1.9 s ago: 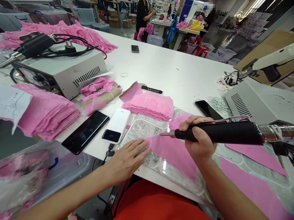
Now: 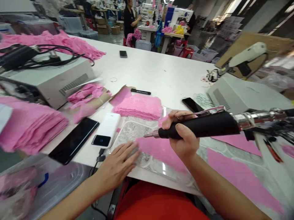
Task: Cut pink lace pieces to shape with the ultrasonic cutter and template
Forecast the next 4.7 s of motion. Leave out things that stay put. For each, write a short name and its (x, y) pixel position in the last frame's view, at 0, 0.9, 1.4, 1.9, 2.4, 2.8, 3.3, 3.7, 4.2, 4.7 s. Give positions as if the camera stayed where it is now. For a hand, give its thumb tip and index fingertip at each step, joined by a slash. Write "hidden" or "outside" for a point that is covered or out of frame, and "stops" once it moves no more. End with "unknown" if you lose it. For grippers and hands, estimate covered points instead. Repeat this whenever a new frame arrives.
black ultrasonic cutter handpiece: (206, 126) outside outside outside outside outside outside outside outside outside
left hand: (132, 162)/(141, 153) (211, 190)/(218, 179) (220, 195)/(223, 178) (222, 185)/(227, 168) (221, 184)/(227, 167) (222, 185)/(227, 168) (222, 188)/(225, 175) (222, 189)/(225, 177) (227, 192)/(225, 180) (222, 185)/(227, 175)
right hand: (176, 125)/(177, 117) (293, 152)/(291, 148) (286, 150)/(283, 146) (287, 151)/(290, 146) (283, 149)/(284, 145) (278, 147)/(279, 146) (290, 157)/(286, 153) (293, 158)/(291, 153) outside/(291, 158) outside

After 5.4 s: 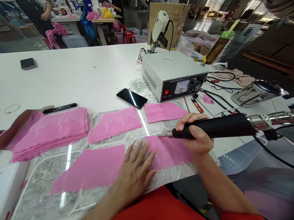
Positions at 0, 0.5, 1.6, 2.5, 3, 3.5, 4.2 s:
black ultrasonic cutter handpiece: (218, 127) (241, 129) (257, 132) (268, 141) outside (293, 152) outside
left hand: (152, 167)/(155, 152) (150, 165)/(155, 151) (149, 164)/(155, 150) (148, 164)/(156, 149) stops
right hand: (190, 127)/(190, 123) (214, 126)/(213, 122) (227, 128)/(228, 123) (237, 133)/(238, 128) (262, 143)/(261, 138) (260, 143)/(259, 138) (282, 153)/(281, 149)

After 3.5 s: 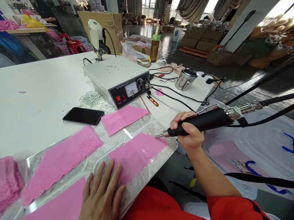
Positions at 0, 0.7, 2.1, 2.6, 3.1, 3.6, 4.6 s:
black ultrasonic cutter handpiece: (204, 121) (220, 126) (185, 130) (185, 130) hidden hidden hidden
pink lined lace piece: (136, 155) (136, 155) (108, 176) (75, 213) outside outside outside
left hand: (117, 185)/(120, 165) (117, 185)/(121, 166) (79, 191)/(84, 186) outside outside outside outside
right hand: (184, 124)/(184, 121) (197, 127)/(197, 123) unknown

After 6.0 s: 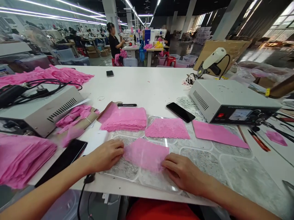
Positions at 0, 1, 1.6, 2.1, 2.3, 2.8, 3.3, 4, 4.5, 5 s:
sheer pink lace piece: (168, 128) (168, 128) (168, 128) (168, 128) (167, 128) (166, 123) (225, 137) (225, 169) (218, 167) (218, 167)
plain pink mesh piece: (217, 134) (217, 134) (217, 134) (217, 134) (217, 134) (217, 134) (217, 134) (217, 134) (217, 134) (213, 127)
left hand: (120, 152)/(120, 158) (145, 133)/(147, 136) (147, 134)/(147, 136) (147, 133)/(150, 135) (145, 136)/(149, 138) (175, 132)/(165, 133) (191, 142)/(192, 144) (197, 152)/(196, 154) (203, 133)/(201, 128) (204, 131)/(202, 128)
right hand: (167, 164)/(161, 165) (154, 135)/(154, 137) (154, 133)/(154, 137) (155, 129)/(156, 132) (156, 127)/(158, 130) (169, 116)/(170, 119) (243, 136)/(239, 138) (252, 172)/(249, 174) (225, 135)/(220, 135) (216, 136)/(214, 134)

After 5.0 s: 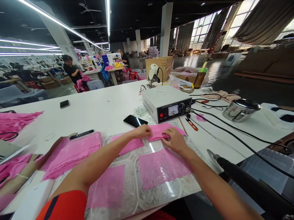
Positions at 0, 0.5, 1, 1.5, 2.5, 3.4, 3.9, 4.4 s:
plain pink mesh piece: (159, 131) (161, 148) (165, 167) (166, 165) (160, 162) (161, 160) (162, 171) (119, 174)
left hand: (155, 136)/(155, 133) (148, 152)/(146, 155) (149, 176)/(149, 183) (149, 174)/(149, 182) (184, 172)/(184, 174) (179, 166)/(183, 172) (164, 153)/(164, 157) (121, 161)/(120, 166)
right hand: (163, 138)/(162, 136) (176, 151)/(172, 153) (185, 175)/(178, 176) (192, 170)/(188, 172) (192, 170)/(189, 171) (193, 168)/(188, 164) (190, 168)/(188, 161) (144, 178)/(143, 181)

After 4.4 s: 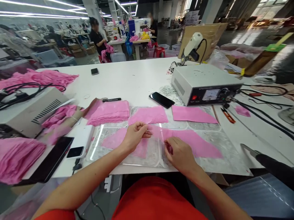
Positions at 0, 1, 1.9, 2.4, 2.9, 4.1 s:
plain pink mesh piece: (152, 132) (128, 143) (129, 143) (131, 137) stops
left hand: (151, 124)/(147, 128) (111, 144)/(112, 146) (119, 146)/(123, 138) (119, 146)/(124, 138) (158, 148)/(166, 143) (169, 146)/(177, 138)
right hand: (167, 144)/(165, 146) (151, 139)/(150, 141) (144, 146)/(140, 146) (150, 146)/(145, 145) (219, 146)/(214, 143) (220, 145)/(218, 147)

